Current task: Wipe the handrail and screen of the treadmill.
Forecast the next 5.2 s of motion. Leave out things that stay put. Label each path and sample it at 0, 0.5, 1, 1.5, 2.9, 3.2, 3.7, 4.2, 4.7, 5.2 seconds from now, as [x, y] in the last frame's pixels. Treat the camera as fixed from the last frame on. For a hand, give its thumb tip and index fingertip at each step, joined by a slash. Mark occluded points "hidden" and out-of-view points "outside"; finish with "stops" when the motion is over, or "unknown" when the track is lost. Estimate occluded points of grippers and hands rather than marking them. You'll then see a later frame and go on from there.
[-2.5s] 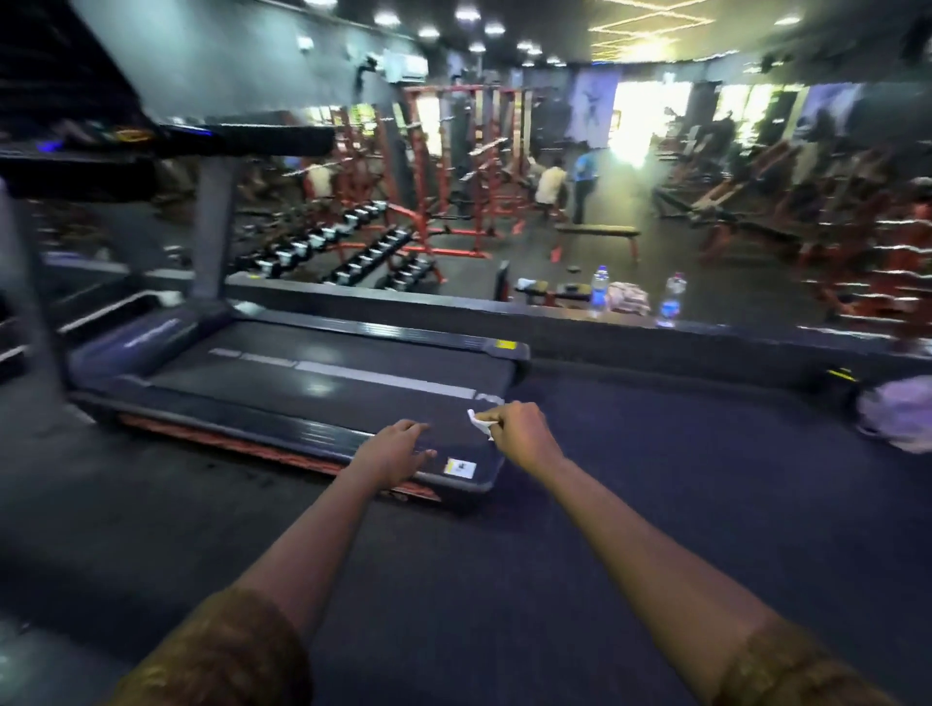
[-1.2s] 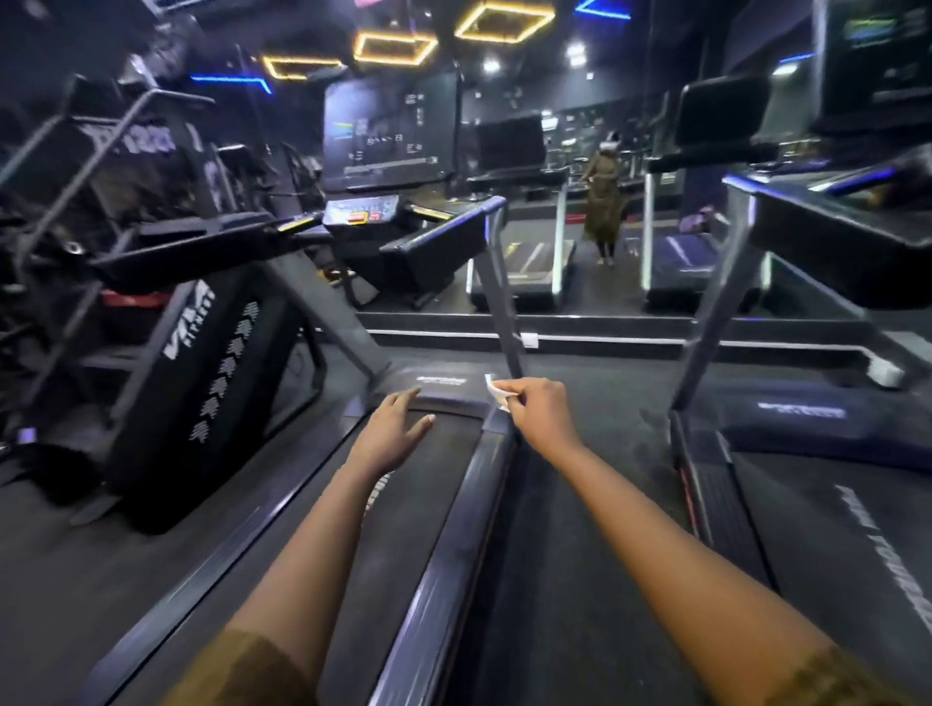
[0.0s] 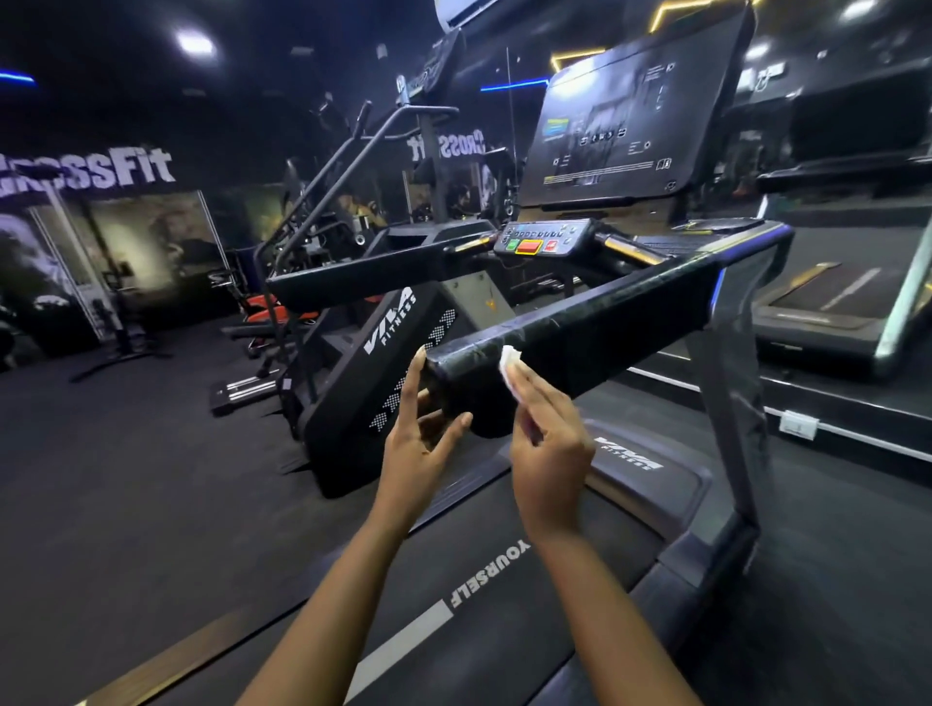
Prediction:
small white wipe: [510, 365] [542, 318] [497, 327] [490, 393] [556, 350] [620, 340] [599, 296] [582, 291] [550, 374] [648, 338]
left hand: [473, 416]/[423, 350] [474, 420]/[425, 352] [478, 421]/[434, 347] [479, 419]/[432, 348] [525, 398]/[520, 325] stops
right hand: [525, 401]/[518, 360] [562, 347]/[543, 317] [506, 358]/[487, 325] [499, 429]/[487, 387] [565, 391]/[561, 349] [620, 374]/[615, 337] [612, 323]/[593, 296] [596, 309]/[567, 293] [564, 405]/[551, 371] [652, 365]/[644, 336]

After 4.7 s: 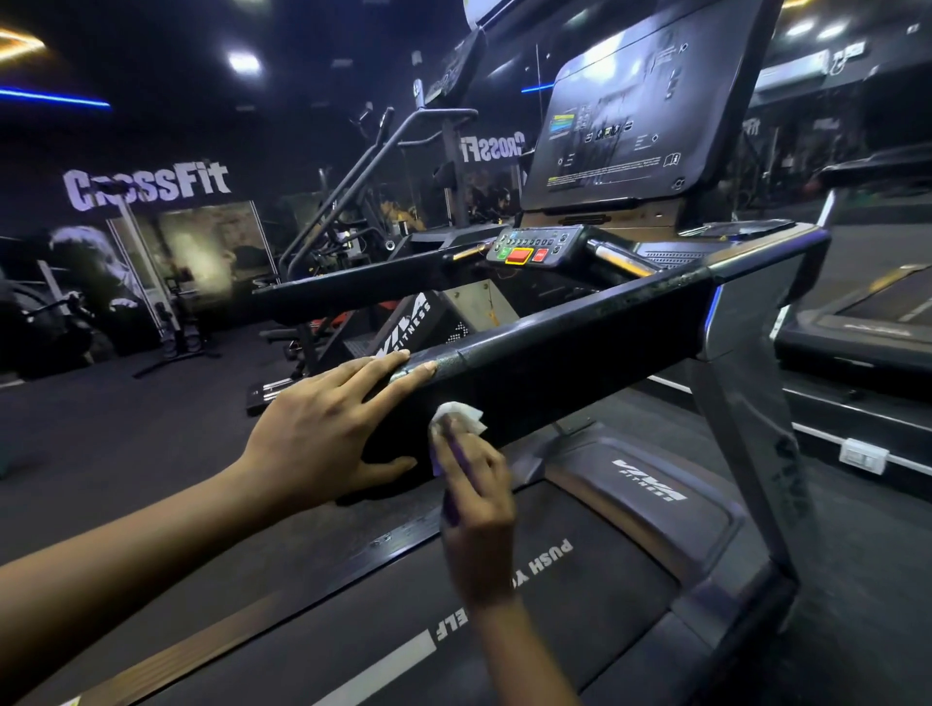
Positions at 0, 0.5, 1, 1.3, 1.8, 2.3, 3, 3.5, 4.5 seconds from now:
small white wipe: [456, 421] [602, 373] [523, 359] [603, 335] [574, 307] [553, 306] [582, 328] [622, 336] [686, 338]
left hand: [413, 452]/[420, 363] [415, 453]/[417, 364] [412, 452]/[416, 364] [410, 450]/[419, 362] [515, 395]/[520, 329] stops
right hand: [473, 460]/[455, 418] [606, 407]/[600, 370] [534, 399]/[521, 353] [608, 368]/[600, 326] [587, 336]/[571, 305] [569, 336]/[540, 312] [601, 365]/[577, 328] [639, 374]/[621, 335] [689, 370]/[678, 339]

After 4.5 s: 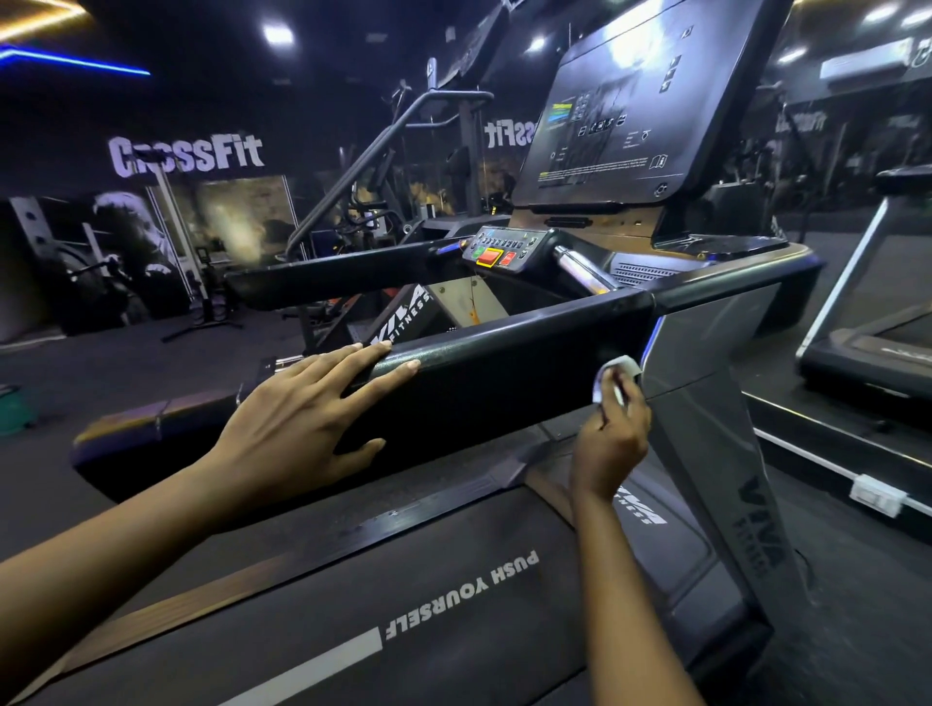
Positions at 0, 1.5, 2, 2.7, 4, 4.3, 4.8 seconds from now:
small white wipe: [615, 374] [642, 322] [620, 294] [605, 286] [558, 391] [602, 374] [520, 410]
left hand: [382, 432]/[402, 355] [490, 406]/[507, 329] [489, 409]/[505, 330] [488, 408]/[505, 332] [477, 422]/[501, 338] [491, 414]/[515, 330] [495, 409]/[516, 323]
right hand: [613, 411]/[607, 374] [646, 356]/[635, 319] [634, 327]/[610, 295] [631, 296]/[604, 287] [566, 436]/[559, 386] [590, 411]/[590, 372] [528, 459]/[517, 413]

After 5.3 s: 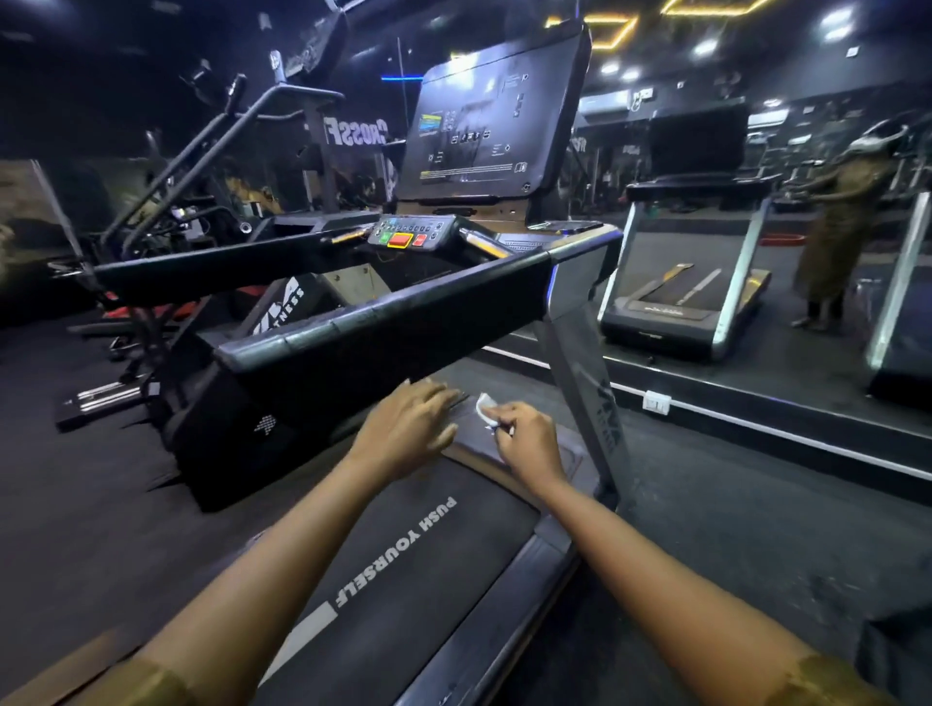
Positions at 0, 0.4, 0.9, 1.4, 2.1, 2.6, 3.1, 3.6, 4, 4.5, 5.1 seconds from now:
small white wipe: [486, 410] [361, 552] outside outside [89, 469] [213, 307] [309, 216] [385, 186] [417, 180] [422, 163] [415, 153]
left hand: [453, 430]/[455, 391] [294, 612]/[285, 568] outside outside [35, 509]/[52, 482] [167, 312]/[181, 299] [272, 234]/[287, 221] [359, 209]/[374, 199] [384, 200]/[392, 191] [397, 183]/[395, 184] [408, 186]/[403, 169]
right hand: [497, 436]/[478, 415] [361, 561]/[347, 553] outside outside [97, 472]/[92, 467] [218, 308]/[217, 307] [311, 220]/[312, 218] [386, 188]/[389, 185] [419, 183]/[419, 179] [426, 171]/[423, 162] [417, 159]/[415, 155]

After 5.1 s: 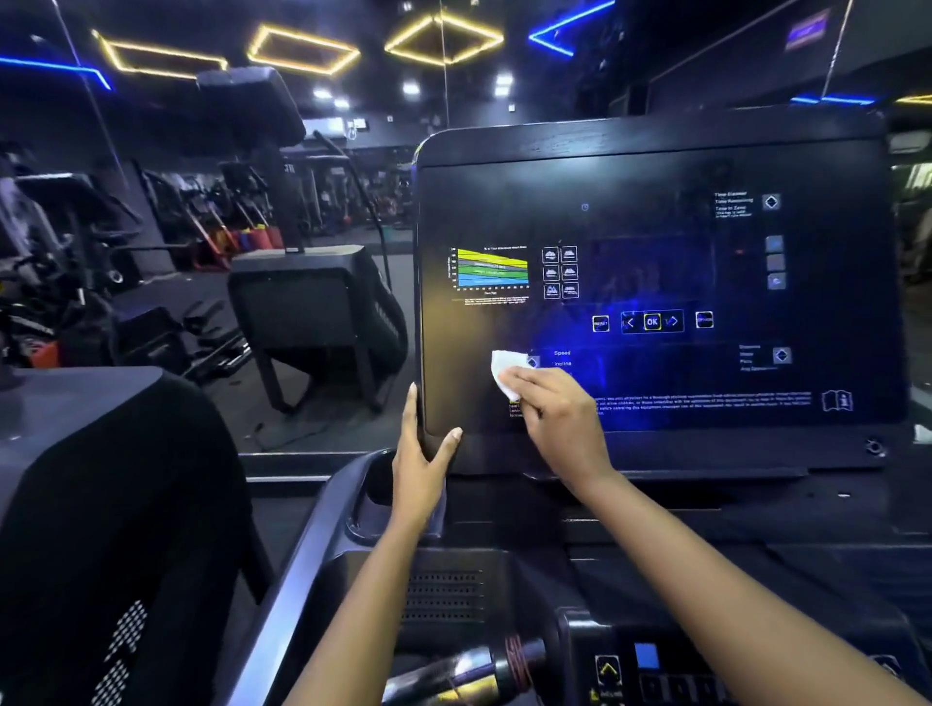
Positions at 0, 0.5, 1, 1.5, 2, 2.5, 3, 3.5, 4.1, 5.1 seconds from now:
small white wipe: [508, 370] [488, 402] [459, 400] [457, 358] [436, 317] [437, 266] [452, 178] [447, 163] [469, 138] [507, 221]
left hand: [460, 433]/[417, 384] [476, 449]/[418, 383] [473, 452]/[421, 383] [441, 346]/[406, 322] [452, 356]/[413, 321] [452, 359]/[410, 325] [450, 354]/[412, 317] [447, 281]/[411, 239] stops
right hand: [532, 390]/[507, 372] [505, 424]/[485, 404] [471, 428]/[450, 409] [466, 369]/[448, 368] [461, 336]/[434, 331] [460, 299]/[433, 291] [465, 206]/[441, 192] [461, 192]/[440, 175] [476, 171]/[455, 149] [530, 238]/[507, 213]

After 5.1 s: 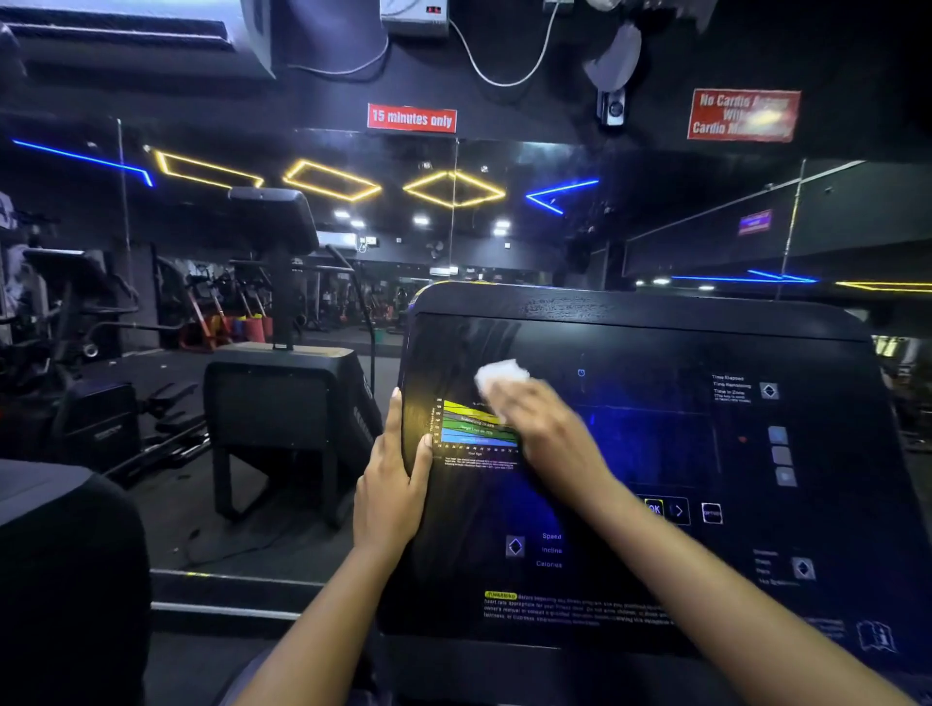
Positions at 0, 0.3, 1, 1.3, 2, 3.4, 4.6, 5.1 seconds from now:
small white wipe: [499, 378] [498, 372] [473, 388] [522, 377] [474, 389] [543, 360] [529, 462] [529, 511]
left hand: [427, 437]/[396, 388] [427, 436]/[396, 387] [426, 436]/[395, 386] [433, 438]/[402, 384] [468, 467]/[451, 410] stops
right hand: [523, 400]/[501, 370] [513, 412]/[487, 381] [489, 434]/[459, 407] [537, 413]/[511, 380] [493, 418]/[477, 384] [565, 400]/[545, 364] [556, 505]/[533, 457] [555, 560]/[517, 521]

